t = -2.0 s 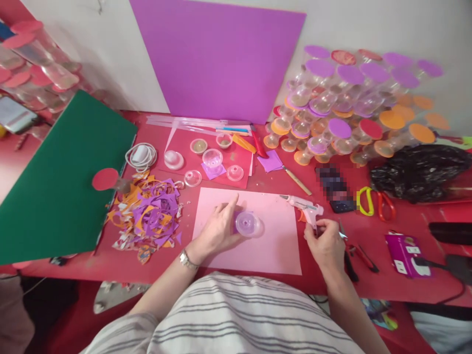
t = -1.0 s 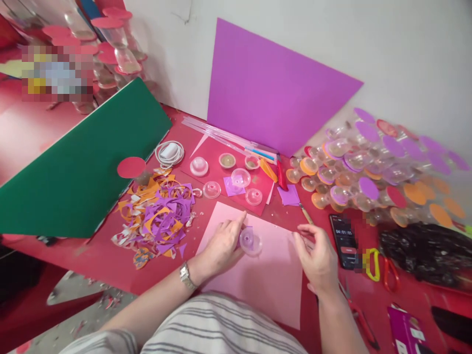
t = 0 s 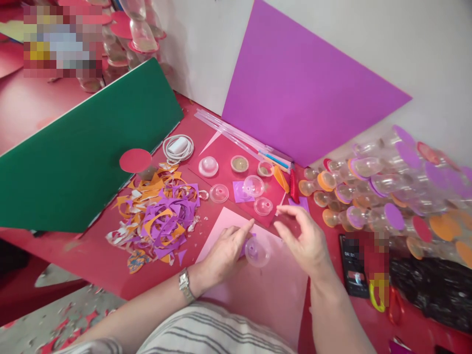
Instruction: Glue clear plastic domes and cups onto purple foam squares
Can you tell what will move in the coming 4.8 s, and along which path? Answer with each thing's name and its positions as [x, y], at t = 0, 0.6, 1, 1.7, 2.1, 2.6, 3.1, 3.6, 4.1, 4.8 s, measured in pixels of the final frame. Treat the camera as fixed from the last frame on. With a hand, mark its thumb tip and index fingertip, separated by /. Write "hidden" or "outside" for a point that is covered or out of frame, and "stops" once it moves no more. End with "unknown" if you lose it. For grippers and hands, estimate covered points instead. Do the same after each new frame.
clear cup assembly on purple foam square: [254, 251] [255, 249] [281, 238] [297, 226] stops
clear cup assembly on purple foam square: [250, 188] [250, 188] [250, 188] [250, 188] [254, 186] [250, 247] [244, 248] stops
small clear cup of sand: [265, 168] [265, 168] [265, 168] [265, 168] [265, 168] [265, 168] [265, 168] [267, 167] [256, 187] [228, 239]
folded orange paper scoop: [281, 178] [281, 178] [281, 178] [281, 178] [281, 178] [281, 178] [281, 178] [278, 175] [273, 171] [298, 271]
left hand: [244, 255]/[255, 221] [246, 251]/[254, 217] [252, 256]/[249, 214] [249, 214]/[253, 176] [249, 191]/[262, 165] [244, 249]/[263, 223] [258, 233]/[264, 179] [261, 177]/[267, 159] [269, 159]/[275, 151] [234, 245]/[230, 222]
right hand: [276, 222]/[277, 210] [256, 258]/[259, 236] [283, 246]/[292, 229] [294, 232]/[311, 214] [313, 253]/[328, 232] [320, 263]/[326, 246] [327, 234]/[326, 220] [285, 186]/[283, 177] [271, 177]/[274, 171] [311, 265]/[282, 263]

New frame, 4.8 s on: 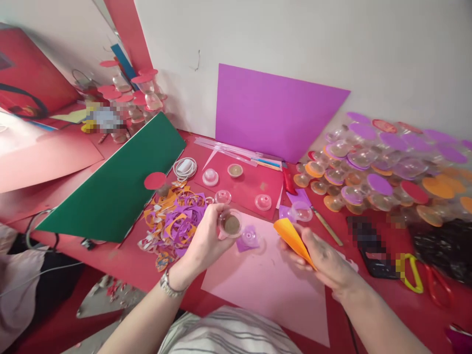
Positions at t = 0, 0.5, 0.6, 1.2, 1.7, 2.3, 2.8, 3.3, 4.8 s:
small clear cup of sand: [231, 224] [230, 231] [231, 233] [233, 240] [236, 241] [234, 239] [234, 237] [235, 236] [232, 231]
folded orange paper scoop: [294, 241] [274, 254] [261, 252] [236, 247] [239, 248] [242, 244] [243, 243] [246, 242] [262, 239]
left hand: [236, 229]/[230, 210] [238, 240]/[229, 218] [238, 242]/[229, 224] [238, 244]/[234, 231] [242, 247]/[238, 233] [242, 243]/[234, 230] [244, 246]/[232, 230] [246, 247]/[235, 228] [240, 241]/[230, 224]
right hand: [297, 228]/[281, 239] [276, 261]/[275, 252] [268, 258]/[269, 254] [252, 252]/[250, 249] [246, 250]/[247, 252] [247, 246]/[245, 245] [250, 248]/[249, 245] [256, 248]/[254, 247] [272, 245]/[270, 242]

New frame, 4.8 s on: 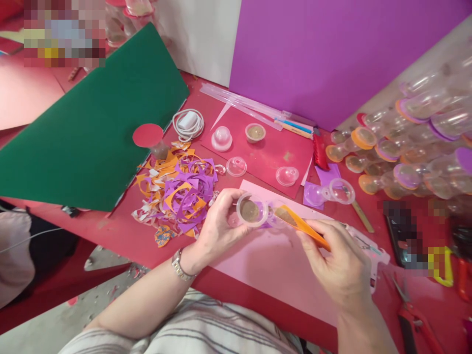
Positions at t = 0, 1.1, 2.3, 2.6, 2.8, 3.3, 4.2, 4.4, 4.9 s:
small clear cup of sand: [251, 209] [252, 210] [258, 222] [257, 220] [258, 221] [251, 207] [242, 197] [254, 176] [280, 152]
folded orange paper scoop: [301, 225] [287, 220] [270, 231] [277, 231] [282, 228] [303, 224] [334, 182] [331, 151] [293, 139]
left hand: [263, 224]/[248, 200] [263, 223]/[248, 199] [266, 233]/[260, 211] [268, 232]/[257, 209] [271, 234]/[259, 212] [261, 221]/[246, 195] [248, 208]/[241, 176] [252, 191]/[262, 155] [275, 157]/[280, 145]
right hand: [302, 230]/[301, 227] [297, 226]/[296, 218] [278, 232]/[272, 230] [281, 232]/[279, 234] [285, 233]/[284, 234] [306, 229]/[303, 224] [337, 191]/[330, 183] [333, 159]/[325, 154] [296, 146]/[293, 138]

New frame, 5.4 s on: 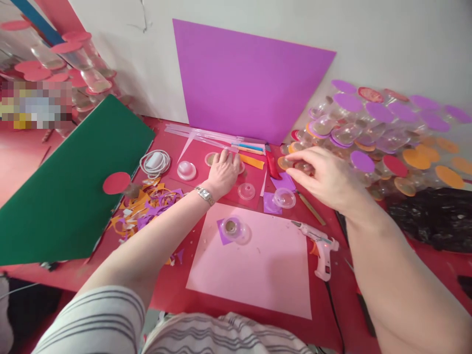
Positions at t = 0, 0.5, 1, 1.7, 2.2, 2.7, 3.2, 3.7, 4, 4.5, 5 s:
pink hot glue gun: [321, 244] [321, 244] [321, 244] [321, 244] [321, 244] [321, 244] [322, 243] [328, 242] [368, 263] [299, 243] [288, 248]
left hand: [233, 167]/[237, 160] [227, 240]/[221, 203] [234, 237]/[233, 207] [236, 236]/[236, 209] [236, 237]/[237, 210] [238, 239]/[236, 211] [236, 238]/[236, 213] [236, 238]/[234, 213] [233, 238]/[234, 213] [236, 238]/[232, 211] [234, 233]/[228, 219]
right hand: [287, 170]/[283, 164] [265, 244]/[265, 225] [230, 241]/[241, 212] [233, 238]/[240, 215] [234, 240]/[241, 218] [281, 252]/[286, 217] [322, 254]/[331, 253] [325, 252]/[333, 252] [362, 279]/[344, 263] [290, 261]/[287, 251] [272, 262]/[272, 256]

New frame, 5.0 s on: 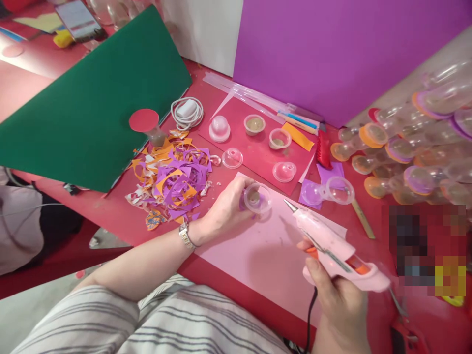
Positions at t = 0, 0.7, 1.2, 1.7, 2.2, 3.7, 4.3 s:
pink hot glue gun: [330, 246] [319, 247] [320, 246] [321, 244] stops
right hand: [303, 256]/[303, 249] [297, 256]/[294, 252] [297, 257]/[297, 253] [296, 257]/[296, 250] [295, 256]/[297, 252] stops

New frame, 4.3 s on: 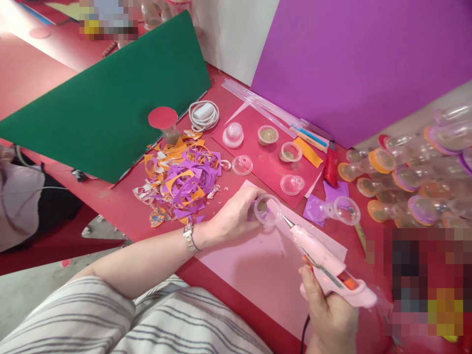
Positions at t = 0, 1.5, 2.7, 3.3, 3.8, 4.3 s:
left hand: [264, 222]/[268, 204] [255, 225]/[271, 204] [257, 227]/[271, 207] [258, 229]/[273, 211] [271, 230]/[272, 209] [265, 224]/[269, 208]

